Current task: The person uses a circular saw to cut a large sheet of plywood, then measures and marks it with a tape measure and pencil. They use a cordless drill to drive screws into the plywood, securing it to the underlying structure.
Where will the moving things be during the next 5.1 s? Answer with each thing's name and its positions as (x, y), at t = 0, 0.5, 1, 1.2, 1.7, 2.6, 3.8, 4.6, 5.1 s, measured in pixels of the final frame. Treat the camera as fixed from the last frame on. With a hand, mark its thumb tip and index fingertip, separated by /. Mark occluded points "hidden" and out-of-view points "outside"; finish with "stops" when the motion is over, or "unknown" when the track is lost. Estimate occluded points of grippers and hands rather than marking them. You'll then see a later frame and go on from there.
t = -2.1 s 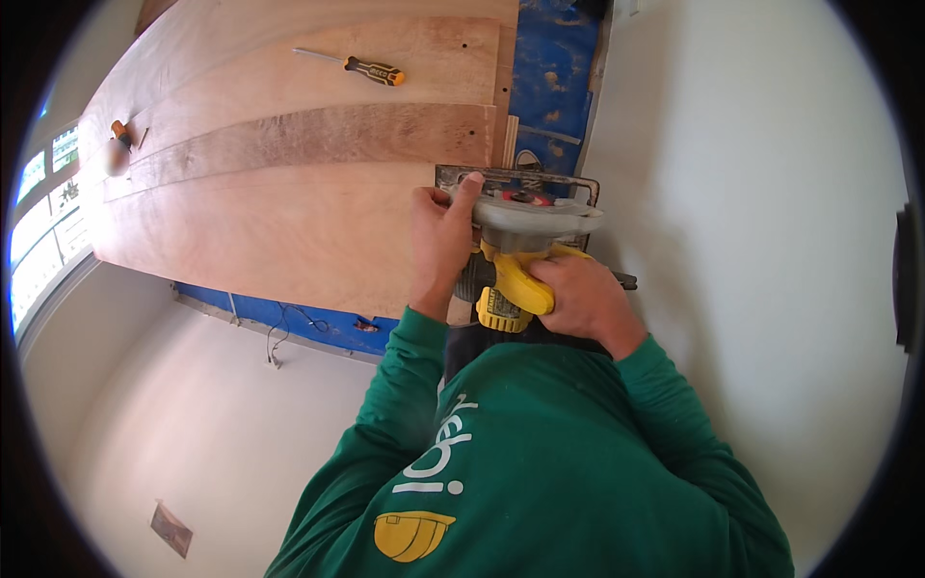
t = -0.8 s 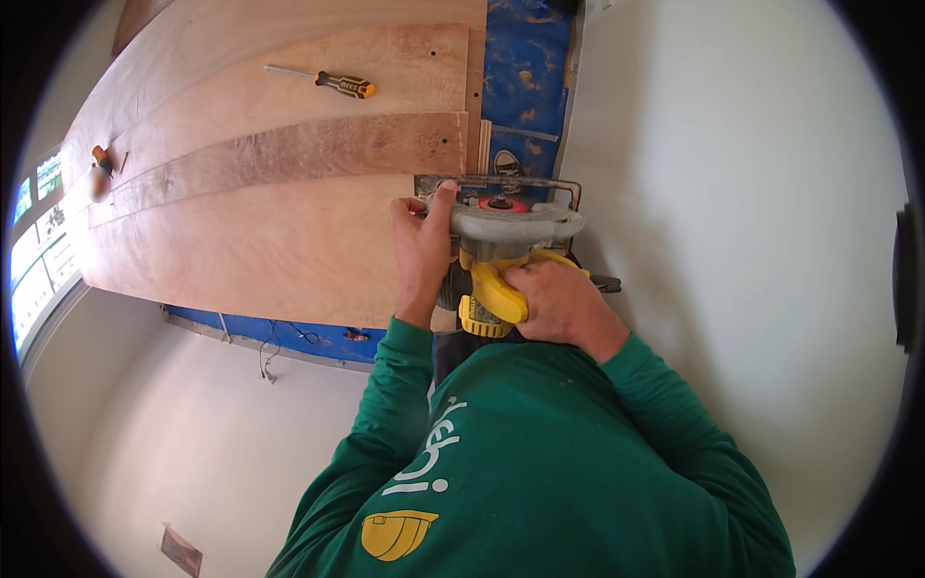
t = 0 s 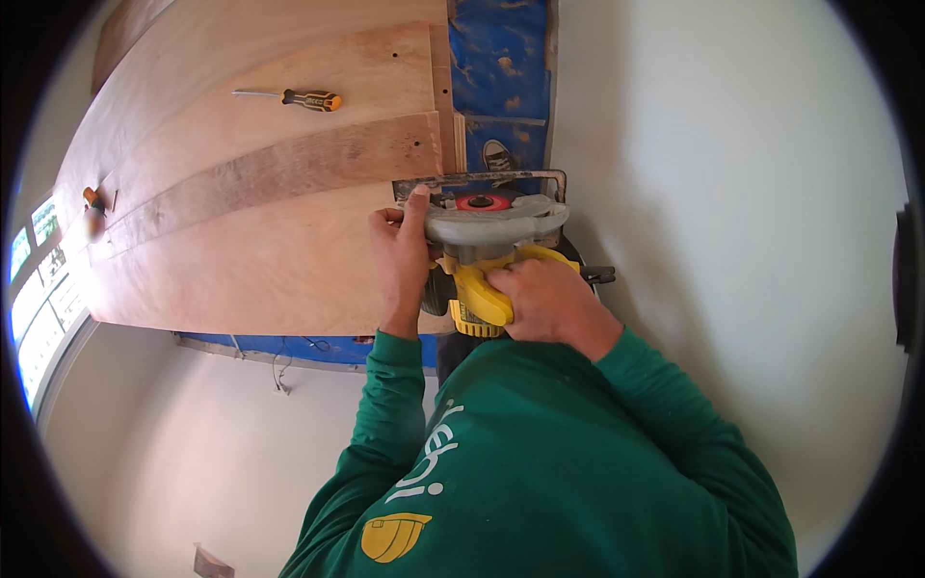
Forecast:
left hand: (421, 187)/(409, 217) (416, 188)/(408, 217) (413, 190)/(403, 221) (410, 191)/(407, 221) (410, 193)/(405, 223) (439, 192)/(412, 141) (452, 140)/(404, 98) (441, 164)/(397, 121) (441, 169)/(392, 117)
right hand: (511, 320)/(502, 292) (506, 323)/(497, 296) (504, 323)/(493, 303) (503, 324)/(493, 302) (503, 326)/(491, 302) (522, 305)/(513, 285) (528, 282)/(524, 265) (522, 285)/(518, 270) (519, 284)/(515, 270)

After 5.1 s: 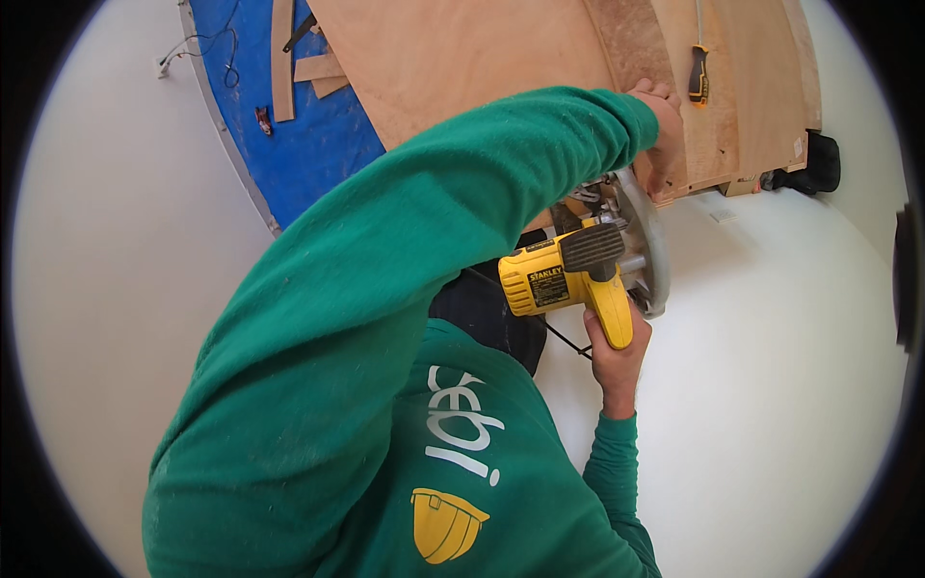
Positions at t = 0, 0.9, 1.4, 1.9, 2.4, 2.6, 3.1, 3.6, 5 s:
yellow circular saw: (590, 254) (587, 246) (589, 257) (607, 247) stops
left hand: (646, 194)/(659, 127) (648, 199)/(653, 118) (659, 189)/(650, 128) (621, 254)/(590, 213) (613, 237)/(582, 213) (608, 235)/(580, 215) (610, 229)/(582, 213) (607, 226)/(580, 207) (610, 216)/(579, 199)
right hand: (590, 310)/(597, 299) (584, 307)/(593, 295) (580, 307)/(591, 296) (574, 308)/(588, 298) (572, 310)/(587, 299) (571, 310)/(585, 300) (570, 306)/(584, 297) (570, 304)/(584, 298) (570, 294)/(582, 283)

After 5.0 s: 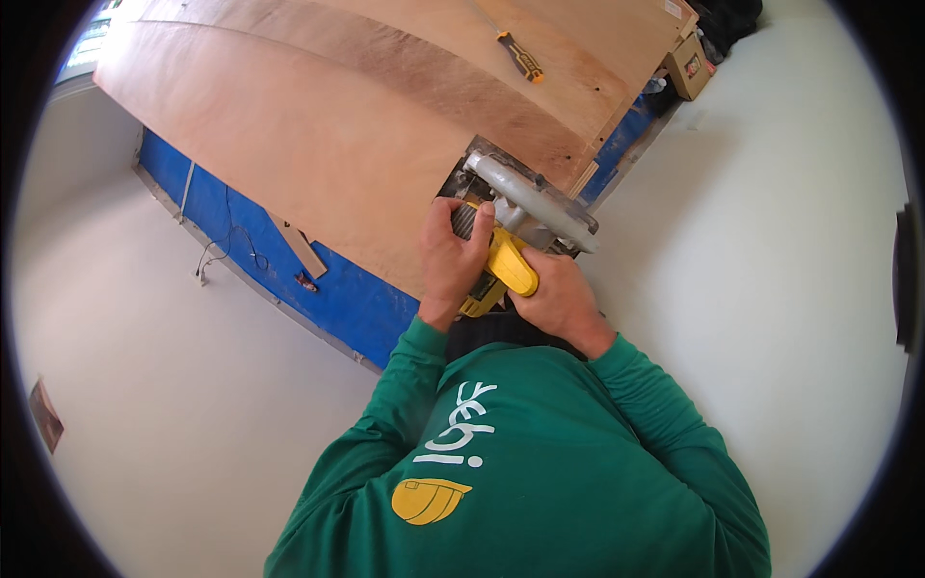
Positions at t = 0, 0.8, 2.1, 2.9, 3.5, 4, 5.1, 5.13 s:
left hand: (489, 205)/(464, 211) (489, 203)/(467, 209) (492, 198)/(467, 202) (494, 194)/(468, 195) (495, 192)/(470, 194) (495, 192)/(471, 193) (463, 178)/(444, 186) (462, 178)/(443, 185)
right hand: (509, 282)/(516, 268) (510, 279)/(518, 263) (512, 269)/(516, 252) (513, 265)/(519, 249) (514, 262)/(518, 244) (513, 264)/(517, 248) (486, 260)/(492, 247) (485, 260)/(492, 246)

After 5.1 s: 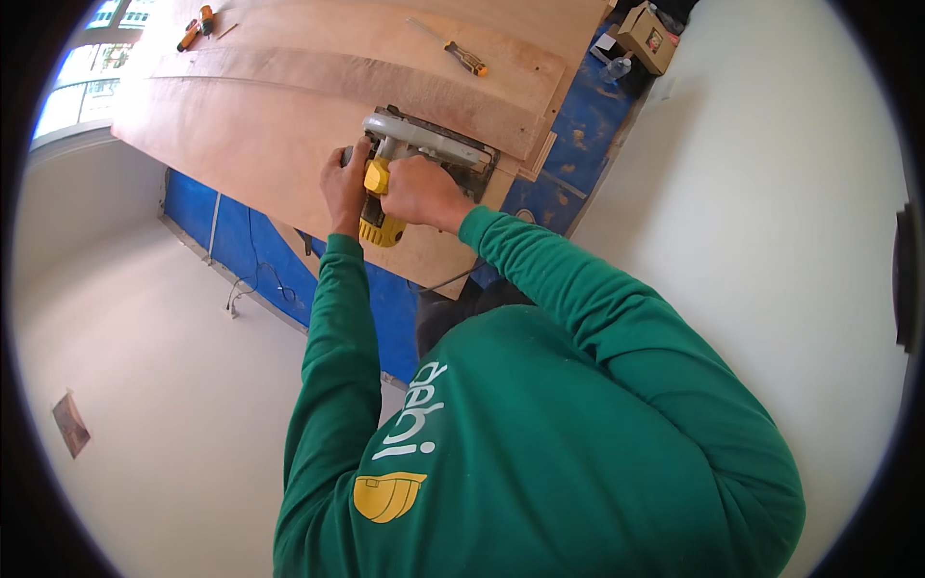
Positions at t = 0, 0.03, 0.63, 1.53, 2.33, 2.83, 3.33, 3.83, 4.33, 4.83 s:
left hand: (363, 138)/(362, 154) (363, 138)/(361, 154) (356, 134)/(355, 149) (353, 134)/(353, 149) (362, 127)/(356, 133) (368, 126)/(361, 129) (361, 128)/(359, 131) (284, 266)/(285, 267) (391, 368)/(388, 365) (332, 354)/(345, 352)
right hand: (387, 196)/(398, 188) (386, 195)/(398, 188) (390, 197)/(399, 187) (388, 198)/(394, 185) (395, 191)/(400, 179) (401, 187)/(410, 162) (473, 196)/(502, 165) (458, 67)/(470, 48) (316, 296)/(312, 270) (343, 301)/(343, 285)

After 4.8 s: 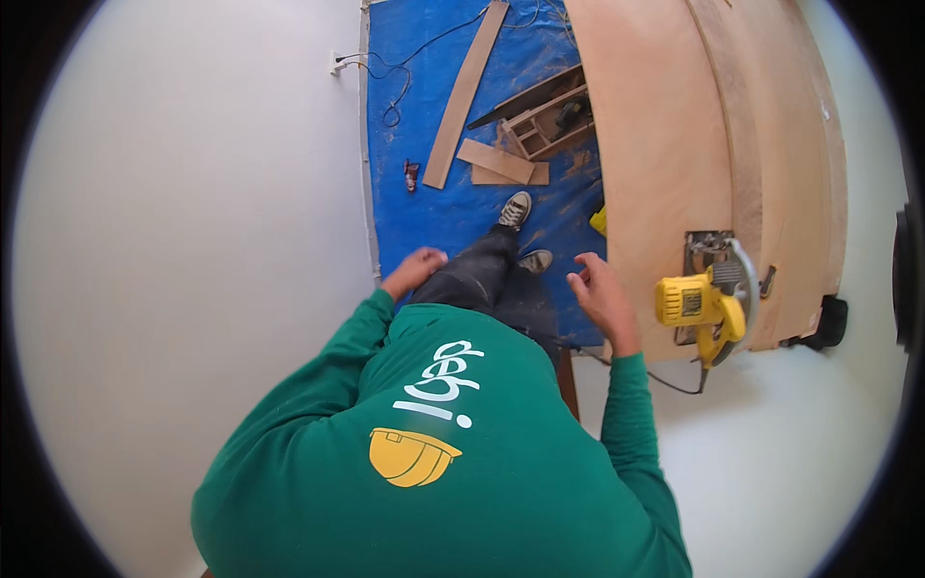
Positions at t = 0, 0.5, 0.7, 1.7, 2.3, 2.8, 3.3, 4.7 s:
red tape measure: hidden hidden hidden outside outside outside outside (480, 252)
left hand: (443, 248)/(445, 252) (435, 255)/(427, 245) (434, 246)/(429, 235) (431, 172)/(431, 179) (423, 171)/(423, 181) (424, 37)/(420, 34) outside (457, 243)/(496, 263)
right hand: (572, 277)/(581, 263) (536, 313)/(547, 303) (524, 316)/(537, 308) (475, 332)/(476, 336) (517, 339)/(512, 338) (544, 299)/(537, 302) (424, 228)/(416, 240) (484, 259)/(494, 262)

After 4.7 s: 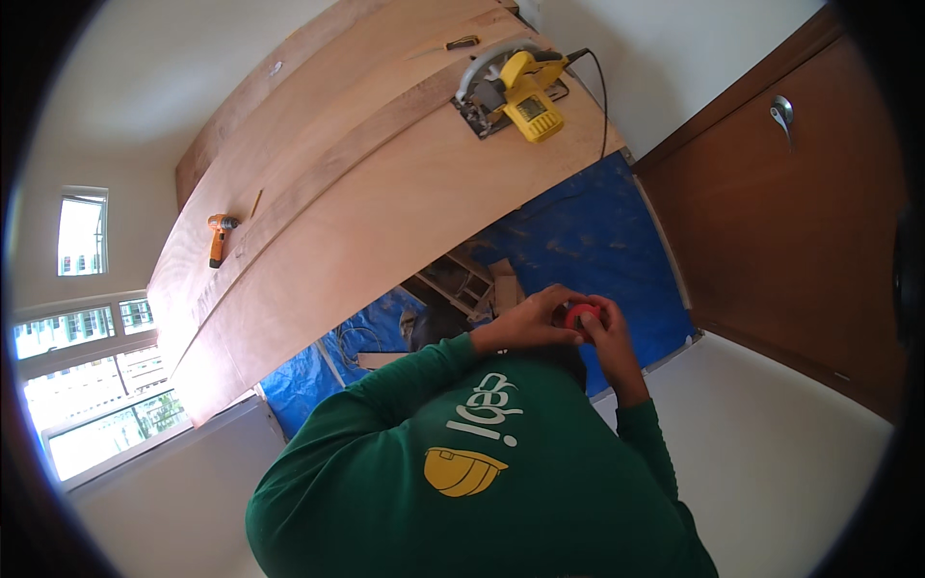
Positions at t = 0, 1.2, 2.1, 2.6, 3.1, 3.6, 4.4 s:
red tape measure: (581, 316) (659, 199) (669, 147) (682, 162) (691, 204) (631, 183) (635, 189)
left hand: (579, 342)/(584, 301) (652, 171)/(654, 175) (659, 153)/(653, 160) (668, 158)/(665, 149) (607, 64)/(607, 52) (477, 64)/(464, 56) (438, 64)/(422, 57)
right hand: (585, 311)/(585, 299) (659, 180)/(656, 178) (658, 136)/(658, 144) (678, 159)/(677, 170) (680, 191)/(680, 204) (621, 164)/(618, 173) (632, 179)/(627, 189)

